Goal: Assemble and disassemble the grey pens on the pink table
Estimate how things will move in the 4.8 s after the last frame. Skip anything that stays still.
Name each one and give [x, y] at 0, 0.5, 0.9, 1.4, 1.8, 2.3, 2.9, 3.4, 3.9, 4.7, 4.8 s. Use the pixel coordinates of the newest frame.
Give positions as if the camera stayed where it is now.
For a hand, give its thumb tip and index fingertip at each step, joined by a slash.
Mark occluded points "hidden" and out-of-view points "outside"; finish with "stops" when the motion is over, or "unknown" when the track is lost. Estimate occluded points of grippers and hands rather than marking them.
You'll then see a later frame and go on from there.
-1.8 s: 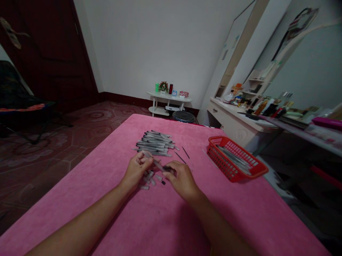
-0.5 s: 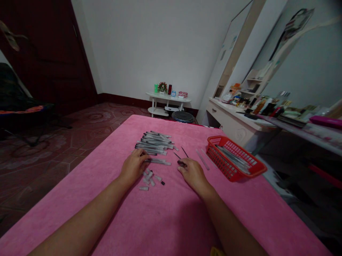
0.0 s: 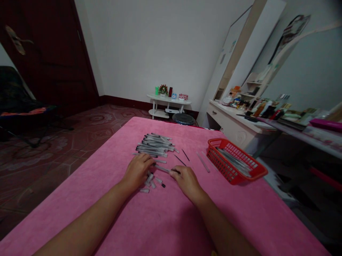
grey pen: [158, 167] [154, 173] [141, 162] [143, 152] [154, 163] stops
translucent pen cap: [170, 172] [168, 177] [175, 167] [169, 177] [171, 183] stops
left hand: [152, 166]/[156, 164] [157, 177]/[163, 174] [148, 164]/[148, 168] [146, 155]/[143, 154] [150, 158]/[145, 157] stops
right hand: [171, 172]/[170, 173] [165, 176]/[168, 185] [175, 170]/[171, 171] [169, 175]/[167, 176] [169, 169]/[169, 177] [168, 171]/[168, 175] [169, 170]/[169, 174] [168, 171]/[168, 174] [168, 171]/[167, 174] [168, 174]/[168, 175] [168, 175]/[168, 175]

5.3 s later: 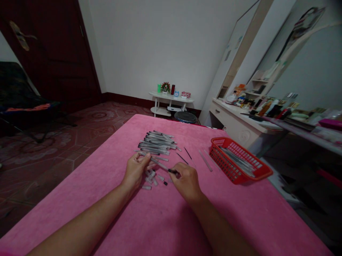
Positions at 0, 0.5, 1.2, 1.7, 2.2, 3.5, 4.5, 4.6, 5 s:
grey pen: [154, 161] [153, 160] [145, 155] [190, 155] [201, 162] [210, 159] [215, 163] stops
grey pen: [155, 158] [155, 158] [155, 158] [155, 158] [155, 158] [154, 158] [159, 168] stops
black pen tip: [169, 171] [167, 177] stops
left hand: [151, 154]/[148, 155] [151, 155]/[147, 155] [146, 151]/[143, 152] [153, 156]/[152, 152] [153, 155]/[152, 152] [154, 160]/[160, 157] [160, 170]/[166, 168] [160, 171]/[167, 169] [157, 173]/[162, 171]
right hand: [171, 171]/[171, 175] [167, 174]/[168, 174] [189, 167]/[191, 167] [193, 162]/[191, 163] [200, 164]/[195, 160] [197, 161]/[196, 156] [172, 167]/[171, 179] [171, 170]/[172, 179] [171, 172]/[173, 176]

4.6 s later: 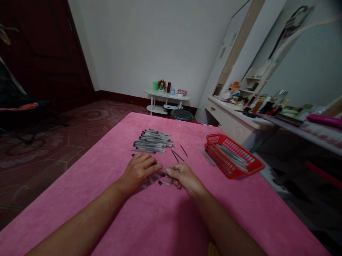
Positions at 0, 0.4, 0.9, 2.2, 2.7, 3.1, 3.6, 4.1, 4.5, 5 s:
grey pen: [155, 168] [153, 168] [151, 165] [152, 157] [153, 158] [153, 159] [152, 159] [152, 159] [152, 159] [149, 157]
left hand: [156, 169]/[162, 166] [153, 171]/[158, 169] [154, 168]/[157, 167] [148, 153]/[144, 151] [150, 155]/[146, 153] [151, 156]/[147, 154] [151, 156]/[147, 155] [150, 156]/[147, 154] [150, 156]/[147, 154] [146, 153]/[144, 152]
right hand: [166, 167]/[168, 176] [167, 169]/[168, 174] [167, 165]/[167, 172] [168, 164]/[164, 167] [166, 167]/[164, 169] [166, 167]/[165, 170] stops

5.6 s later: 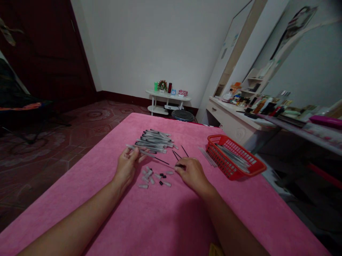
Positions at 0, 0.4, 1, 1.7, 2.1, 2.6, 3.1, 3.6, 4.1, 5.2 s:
grey pen: [140, 151] [144, 153] [193, 150] [204, 156] stops
grey pen: hidden hidden hidden [141, 156] [150, 162] [155, 166] [155, 167] [155, 167] [155, 167] [149, 164]
black ink refill: [165, 163] [181, 158] [184, 160] stops
left hand: [140, 148]/[139, 148] [144, 150]/[143, 149] [150, 156]/[152, 149] [146, 158]/[150, 156] [150, 165]/[158, 162] [157, 169]/[162, 166] [157, 169]/[162, 167] [157, 169]/[161, 167] [157, 170]/[161, 167] [150, 166]/[155, 164]
right hand: [176, 168]/[175, 169] [184, 161]/[186, 160] [198, 158]/[197, 158] [200, 162]/[199, 158] [169, 168]/[167, 164] [169, 166]/[170, 174] [168, 168]/[169, 172] [167, 170]/[168, 172] [167, 170]/[167, 172] [175, 172]/[173, 171]

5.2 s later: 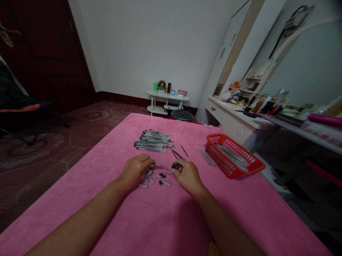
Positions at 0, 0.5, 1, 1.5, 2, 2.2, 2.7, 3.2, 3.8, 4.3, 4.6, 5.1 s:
grey pen: [149, 164] [149, 164] [144, 161] [144, 161] [147, 167] [161, 166] [160, 165] [161, 166] [171, 160] [202, 156] [203, 160] [203, 162]
black ink refill: hidden hidden [199, 158] [200, 158] [201, 158] [201, 158] [200, 156] [188, 154] hidden hidden hidden hidden
left hand: [149, 166]/[155, 164] [153, 168]/[158, 166] [144, 165]/[155, 161] [145, 166]/[156, 162] [148, 164]/[155, 161] [158, 178]/[164, 172] [159, 179]/[167, 171] [160, 179]/[167, 170] [163, 179]/[171, 171] [148, 158]/[153, 150] [149, 159]/[155, 152] [148, 160]/[152, 158]
right hand: [174, 171]/[172, 170] [172, 173]/[168, 174] [207, 166]/[207, 166] [207, 165]/[210, 164] [182, 165]/[180, 165] [166, 171]/[164, 176] [204, 161]/[205, 159] [194, 162]/[193, 160] [168, 164]/[167, 170] [203, 159]/[204, 159] [199, 158]/[200, 157] [184, 162]/[182, 159]

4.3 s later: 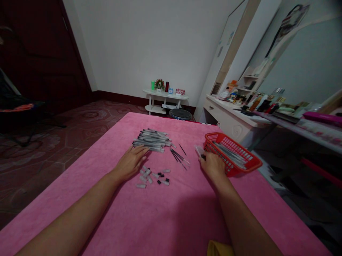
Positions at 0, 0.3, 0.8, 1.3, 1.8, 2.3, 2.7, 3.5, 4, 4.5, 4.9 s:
grey pen: [200, 154] [201, 158] [201, 161] stops
grey pen: hidden hidden [147, 158] [155, 163] [152, 167] [129, 145] [150, 159] [150, 159] [151, 159] [151, 160] [147, 157]
left hand: [146, 157]/[151, 149] [147, 159]/[153, 151] [146, 159]/[150, 157] [152, 165]/[159, 162] [150, 169]/[152, 167] [134, 146]/[131, 146] [147, 153]/[144, 153] [149, 155]/[145, 154] [149, 155]/[145, 154] [149, 155]/[145, 155] [144, 151]/[142, 152]
right hand: [201, 158]/[202, 158] [197, 157]/[198, 155] [182, 161]/[181, 158] [166, 165]/[165, 174] [169, 168]/[169, 174] [164, 175]/[162, 173] [165, 164]/[163, 174] [164, 168]/[163, 173] [163, 170]/[164, 169] [165, 169]/[164, 173] [163, 175]/[165, 172]

